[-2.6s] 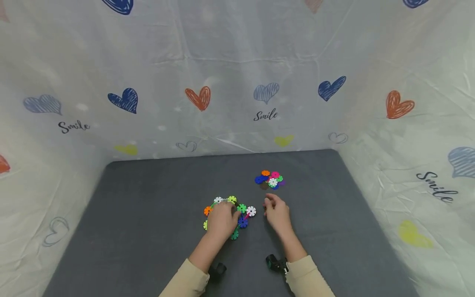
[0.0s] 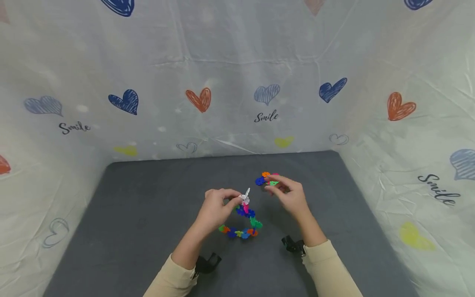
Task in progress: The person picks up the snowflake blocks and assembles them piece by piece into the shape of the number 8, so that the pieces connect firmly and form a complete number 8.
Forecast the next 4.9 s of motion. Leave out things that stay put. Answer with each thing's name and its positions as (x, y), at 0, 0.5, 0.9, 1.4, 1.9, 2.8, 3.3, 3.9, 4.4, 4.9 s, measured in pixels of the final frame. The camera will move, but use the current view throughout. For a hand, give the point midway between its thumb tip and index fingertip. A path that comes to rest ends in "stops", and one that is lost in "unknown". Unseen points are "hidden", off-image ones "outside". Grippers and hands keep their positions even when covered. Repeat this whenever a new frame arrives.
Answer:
multicolored snowflake block assembly: (240, 221) (241, 214) (236, 213) (233, 212) (235, 214) (236, 220) (237, 221) (230, 224) (228, 230) (227, 233)
white snowflake block: (247, 192) (242, 191) (242, 195) (241, 197) (245, 200) (228, 187) (228, 192) (230, 194) (231, 197) (233, 199)
green snowflake block: (273, 183) (275, 183) (261, 184) (250, 193) (250, 194) (227, 180) (227, 185) (233, 187) (235, 190) (238, 192)
blue snowflake block: hidden hidden hidden hidden hidden (274, 187) (267, 187) (249, 184) (246, 188) (246, 192)
left hand: (242, 199) (239, 194) (237, 199) (234, 199) (237, 200) (225, 188) (225, 187) (229, 189) (232, 191) (235, 194)
right hand: (265, 185) (273, 183) (262, 184) (253, 196) (248, 194) (274, 189) (265, 188) (250, 187) (246, 190) (247, 192)

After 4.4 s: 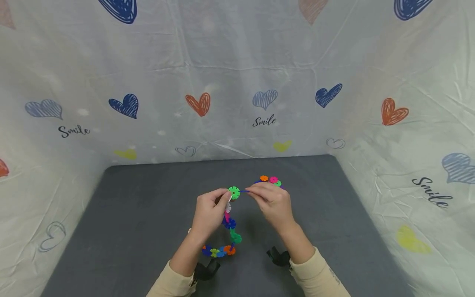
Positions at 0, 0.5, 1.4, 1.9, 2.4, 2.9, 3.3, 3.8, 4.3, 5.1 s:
multicolored snowflake block assembly: (227, 233) (226, 236) (226, 229) (224, 232) (232, 228) (235, 217) (234, 218) (234, 219) (234, 222) (230, 214)
green snowflake block: (234, 192) (237, 194) (239, 192) (240, 195) (238, 193) (224, 187) (224, 187) (227, 190) (229, 191) (231, 191)
blue snowflake block: (245, 191) (245, 194) (247, 192) (247, 195) (247, 192) (230, 181) (230, 183) (232, 185) (234, 186) (239, 192)
purple snowflake block: (279, 188) (279, 188) (279, 188) (279, 188) (279, 188) (279, 188) (278, 189) (278, 190) (266, 187) (246, 188)
right hand: (245, 193) (245, 195) (250, 193) (248, 195) (251, 192) (268, 195) (278, 188) (279, 190) (267, 187) (251, 188)

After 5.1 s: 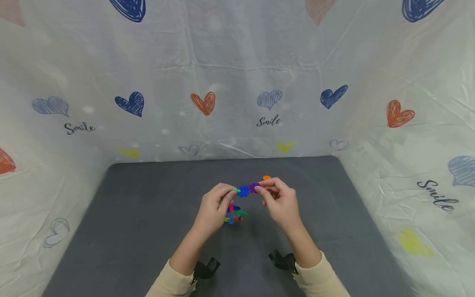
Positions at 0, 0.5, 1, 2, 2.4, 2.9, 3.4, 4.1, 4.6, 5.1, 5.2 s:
multicolored snowflake block assembly: (234, 213) (236, 218) (245, 217) (239, 213) (240, 222) (240, 222) (238, 222) (236, 221) (242, 223) (235, 221) (236, 221)
white snowflake block: hidden hidden (232, 200) (226, 202) (229, 207) (230, 207) (232, 208) (227, 208) stops
green snowflake block: (235, 191) (236, 190) (232, 192) (227, 196) (229, 198) (231, 199) (232, 200) (227, 200) stops
blue snowflake block: (243, 191) (243, 190) (233, 184) (231, 188) (230, 190) (234, 191) (236, 194) (230, 193) stops
purple snowflake block: (254, 187) (252, 187) (235, 178) (233, 180) (233, 182) (238, 183) (241, 185) (233, 184) stops
pink snowflake block: (277, 180) (277, 180) (277, 180) (278, 180) (263, 178) (250, 183) (250, 185) (242, 181) (238, 179) stops
green snowflake block: (281, 184) (281, 184) (281, 184) (281, 184) (281, 184) hidden hidden (281, 185) (284, 190) (270, 185) (267, 182)
left hand: (236, 193) (237, 192) (229, 182) (229, 181) (229, 183) (234, 183) (237, 184) (230, 184) (227, 183) stops
right hand: (256, 188) (253, 188) (272, 185) (277, 180) (263, 181) (250, 187) (250, 187) (277, 183) (281, 191) (269, 185) (266, 182)

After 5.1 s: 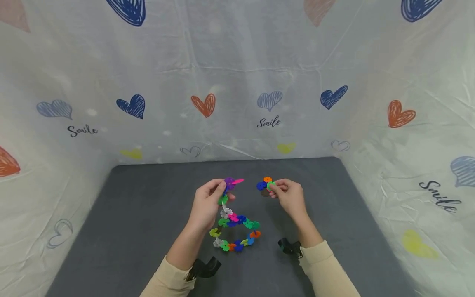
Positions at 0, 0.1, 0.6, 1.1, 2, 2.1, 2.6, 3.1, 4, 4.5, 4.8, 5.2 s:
multicolored snowflake block assembly: (235, 222) (236, 222) (236, 219) (237, 218) (240, 213) (240, 212) (239, 214) (237, 218) (237, 219) (236, 218) (237, 218) (240, 215)
pink snowflake block: (238, 181) (238, 181) (241, 184) (243, 186) (245, 186) (245, 186) (240, 186) (237, 187) (237, 186) (238, 187) (239, 186) (230, 187)
green snowflake block: (271, 186) (268, 183) (253, 182) (254, 185) (251, 179) (252, 180) (245, 179) (242, 179) (242, 178) (243, 180) (244, 179) (235, 178)
pink snowflake block: (271, 189) (271, 189) (271, 189) (271, 189) (271, 189) (271, 189) (270, 190) (272, 190) (255, 180) (253, 181) (253, 180) (245, 176)
left hand: (226, 183) (226, 183) (229, 183) (230, 183) (245, 182) (245, 181) (238, 182) (236, 181) (236, 179) (238, 182) (240, 182) (234, 179)
right hand: (270, 186) (266, 183) (254, 182) (254, 185) (255, 175) (265, 168) (272, 186) (274, 191) (255, 184) (254, 182) (255, 179) (262, 173)

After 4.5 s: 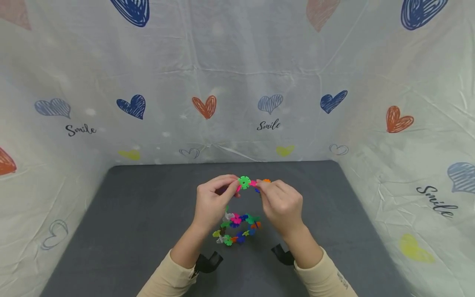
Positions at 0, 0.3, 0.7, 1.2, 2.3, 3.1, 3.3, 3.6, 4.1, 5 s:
multicolored snowflake block assembly: (237, 220) (238, 220) (240, 217) (245, 219) (241, 217) (243, 218) (246, 221) (242, 219) (242, 223) (243, 233)
white snowflake block: (228, 215) (228, 215) (228, 214) (232, 215) (228, 212) (231, 213) (234, 219) (229, 217) (228, 224) (229, 239)
green snowflake block: (226, 209) (226, 209) (225, 209) (226, 210) (225, 206) (230, 213) (231, 215) (223, 214) (221, 222) (222, 239)
blue snowflake block: hidden hidden (224, 202) (225, 202) hidden hidden hidden (224, 206) (215, 215) (217, 233)
purple snowflake block: hidden hidden hidden (226, 196) hidden hidden hidden (225, 199) (211, 210) (213, 228)
pink snowflake block: (239, 189) (240, 189) (231, 189) hidden hidden hidden hidden hidden (211, 202) (213, 221)
green snowflake block: (244, 182) (245, 181) (236, 180) (235, 181) (235, 182) (240, 184) (241, 188) (234, 185) (214, 194) (217, 213)
pink snowflake block: (254, 183) (254, 182) (246, 178) (244, 180) (244, 182) (249, 184) (249, 184) (240, 180) (216, 187) (221, 207)
blue snowflake block: (260, 189) (260, 189) (260, 189) (259, 189) (260, 177) (259, 182) (258, 181) (249, 175) (222, 181) (226, 203)
left hand: (238, 184) (241, 184) (235, 181) (233, 181) (233, 182) (239, 184) (241, 179) (238, 176) (213, 185) (222, 201)
right hand: (255, 184) (256, 182) (262, 175) (257, 189) (260, 178) (260, 183) (260, 180) (266, 174) (267, 189) (261, 192)

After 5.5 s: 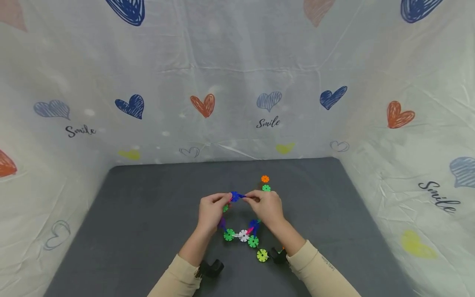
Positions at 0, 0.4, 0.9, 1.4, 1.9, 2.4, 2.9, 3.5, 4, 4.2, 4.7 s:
green snowflake block: (266, 188) (266, 188) (266, 188) (266, 188) (266, 188) (258, 187) (247, 196) stops
right hand: (242, 198) (241, 200) (241, 198) (260, 186) (265, 188) (259, 186) (246, 195) (250, 198) stops

